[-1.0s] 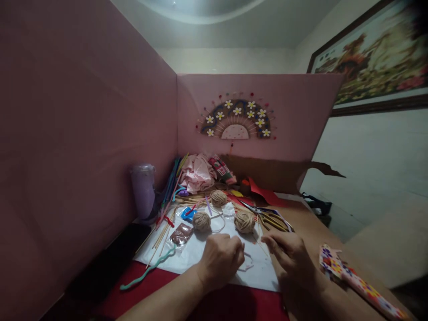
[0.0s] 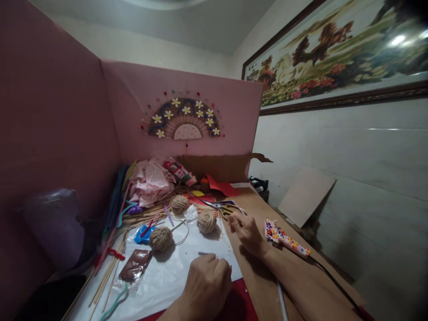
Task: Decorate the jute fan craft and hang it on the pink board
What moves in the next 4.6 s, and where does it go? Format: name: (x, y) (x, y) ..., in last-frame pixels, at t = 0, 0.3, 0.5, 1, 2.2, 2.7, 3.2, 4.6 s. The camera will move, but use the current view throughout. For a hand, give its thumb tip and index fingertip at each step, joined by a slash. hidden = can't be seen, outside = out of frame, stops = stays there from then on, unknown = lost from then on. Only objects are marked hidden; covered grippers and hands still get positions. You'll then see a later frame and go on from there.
jute twine ball: (161, 239) (161, 239) (161, 239) hidden hidden hidden (164, 212) (156, 199)
jute twine ball: (207, 222) (207, 222) (207, 222) (202, 221) hidden hidden (191, 186) (191, 186)
jute twine ball: (179, 205) (179, 205) (179, 205) (179, 205) (175, 204) (172, 186) (176, 186) (176, 186)
left hand: (225, 266)/(226, 279) (213, 257)/(218, 266) (205, 242)/(207, 250) (164, 237)/(170, 232) (165, 224)/(166, 214) (164, 223)/(163, 214) (166, 215)/(156, 203) (170, 223)/(173, 230)
right hand: (229, 217)/(231, 227) (230, 217)/(230, 227) (230, 216)/(234, 229) (199, 236)/(195, 216) (174, 209)/(170, 197) (176, 187)/(171, 185) (156, 218)/(154, 219) (152, 208)/(155, 196)

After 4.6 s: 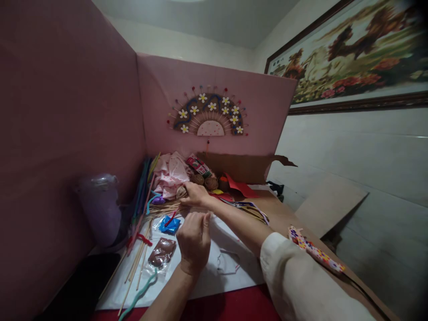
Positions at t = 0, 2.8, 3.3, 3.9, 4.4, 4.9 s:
left hand: (207, 217)/(209, 224) (214, 228)/(211, 232) (214, 230)/(211, 232) (213, 233)/(213, 233) (218, 234)/(218, 239) (212, 235)/(212, 238)

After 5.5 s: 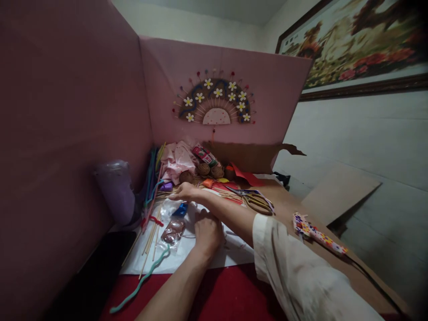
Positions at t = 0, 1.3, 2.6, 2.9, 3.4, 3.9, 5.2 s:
right hand: (171, 196)/(178, 197) (179, 176)/(175, 175) (223, 172)/(221, 172) (259, 190)/(261, 189) (253, 177)/(250, 177) (192, 177)/(187, 176) (238, 161)/(236, 161)

